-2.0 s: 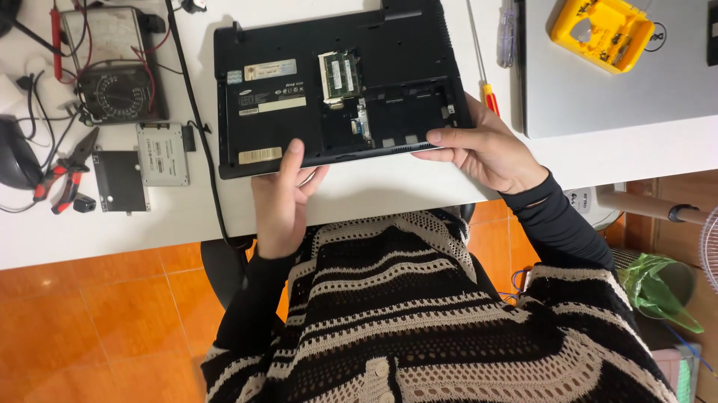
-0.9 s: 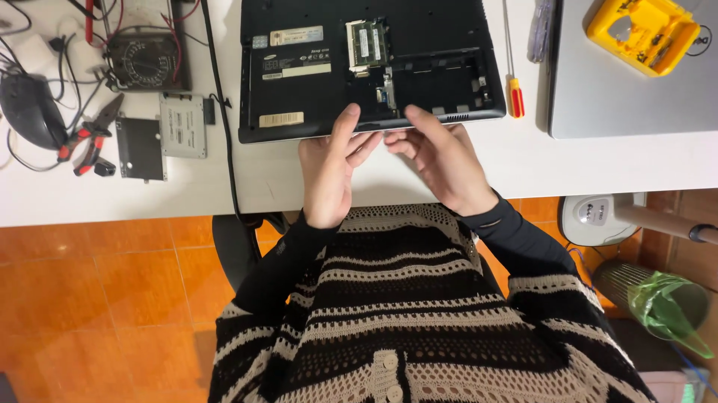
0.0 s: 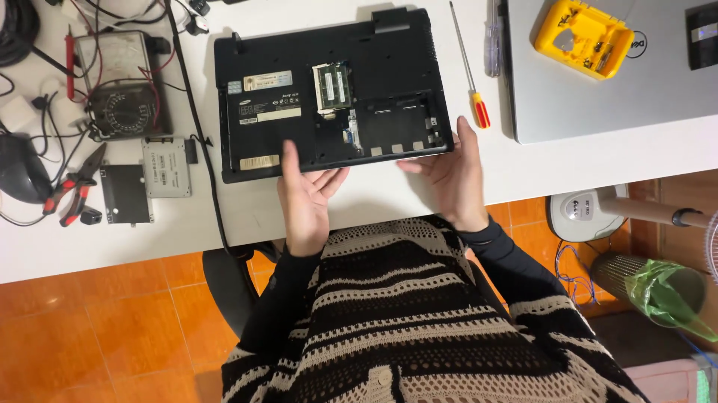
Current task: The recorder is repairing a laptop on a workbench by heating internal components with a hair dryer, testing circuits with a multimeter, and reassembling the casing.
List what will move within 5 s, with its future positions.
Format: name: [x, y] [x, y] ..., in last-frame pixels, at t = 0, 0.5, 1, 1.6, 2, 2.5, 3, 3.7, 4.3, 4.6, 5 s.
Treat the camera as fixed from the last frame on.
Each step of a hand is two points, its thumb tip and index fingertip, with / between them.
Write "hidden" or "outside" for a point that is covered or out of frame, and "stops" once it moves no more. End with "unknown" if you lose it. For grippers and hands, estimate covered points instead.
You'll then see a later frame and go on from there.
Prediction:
black Samsung laptop: [332, 96] [332, 100] [345, 95] [362, 104] [365, 108] [365, 67] [360, 81] [355, 92] stops
left hand: [284, 147]/[318, 136] [284, 159]/[315, 147] [289, 187]/[307, 187] [284, 203]/[247, 157] [226, 131]/[215, 102] [216, 2]/[249, 14] [218, 9]/[251, 35] [239, 19]/[255, 25] [240, 17]/[252, 22] [239, 17]/[252, 27] [236, 20]/[255, 41]
right hand: [461, 120]/[416, 114] [459, 76]/[419, 80] [476, 61]/[440, 67] [509, 47]/[460, 33] [502, 39]/[463, 36] outside outside/[443, 12] [455, 0]/[443, 11] outside/[445, 4] stops

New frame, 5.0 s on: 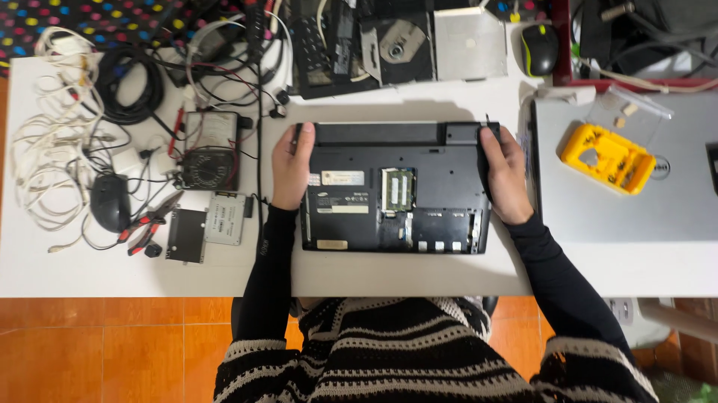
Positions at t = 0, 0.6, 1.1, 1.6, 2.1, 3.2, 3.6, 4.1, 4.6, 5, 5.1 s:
black Samsung laptop: [395, 188] [396, 179] [395, 174] [392, 173] [391, 183] [387, 190] [387, 189] [387, 183] [386, 192] [386, 197] [388, 197]
left hand: [309, 127]/[319, 139] [298, 127]/[310, 129] [285, 127]/[301, 129] [316, 132]/[296, 125] [331, 145]/[296, 118] [320, 143]/[300, 127] [317, 140]/[298, 123] [317, 150]/[302, 130] [315, 149]/[299, 129] [322, 155]/[303, 129] [322, 155]/[302, 125]
right hand: [487, 133]/[474, 128] [499, 136]/[481, 117] [499, 147]/[486, 111] [483, 136]/[486, 109] [455, 148]/[484, 113] [472, 142]/[479, 116] [468, 143]/[476, 114] [461, 146]/[469, 122] [466, 152]/[477, 129] stops

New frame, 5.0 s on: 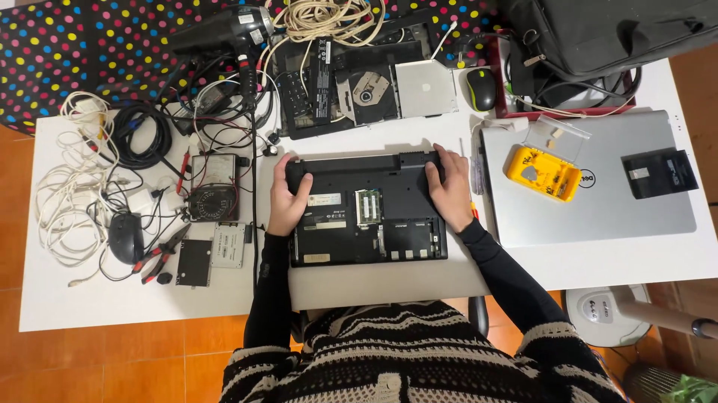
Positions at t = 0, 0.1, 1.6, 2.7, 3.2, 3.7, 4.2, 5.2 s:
left hand: [308, 176]/[292, 155] [309, 176]/[290, 152] [344, 208]/[319, 178] [346, 249]/[302, 204] [353, 276]/[306, 216] [353, 274]/[307, 215] [355, 265]/[308, 213] [358, 258]/[316, 216]
right hand: [430, 166]/[437, 145] [432, 165]/[439, 145] [404, 188]/[417, 155] [428, 203]/[447, 173] [424, 218]/[442, 190] [423, 212]/[440, 184] [424, 207]/[440, 179] [469, 227]/[482, 217]

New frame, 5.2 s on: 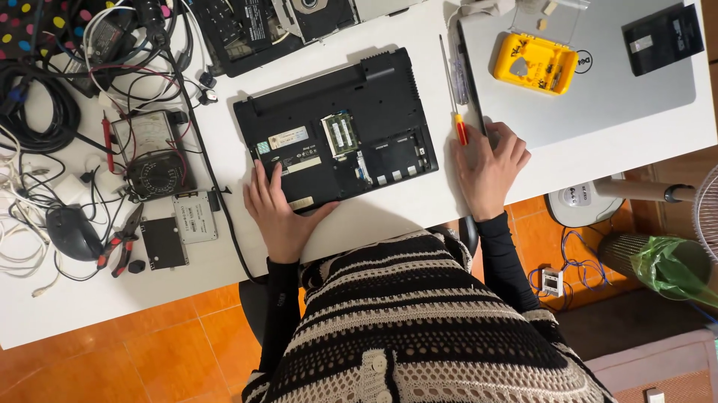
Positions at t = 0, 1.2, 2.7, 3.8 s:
red and yellow screwdriver: [452, 93] [460, 109] [442, 109] [442, 105]
left hand: [336, 202]/[276, 165] [334, 203]/[255, 169] [335, 192]/[260, 152] [330, 191]/[259, 168]
right hand: [455, 143]/[469, 129] [482, 152]/[489, 145] [462, 156]/[467, 140] [420, 170]/[436, 140]

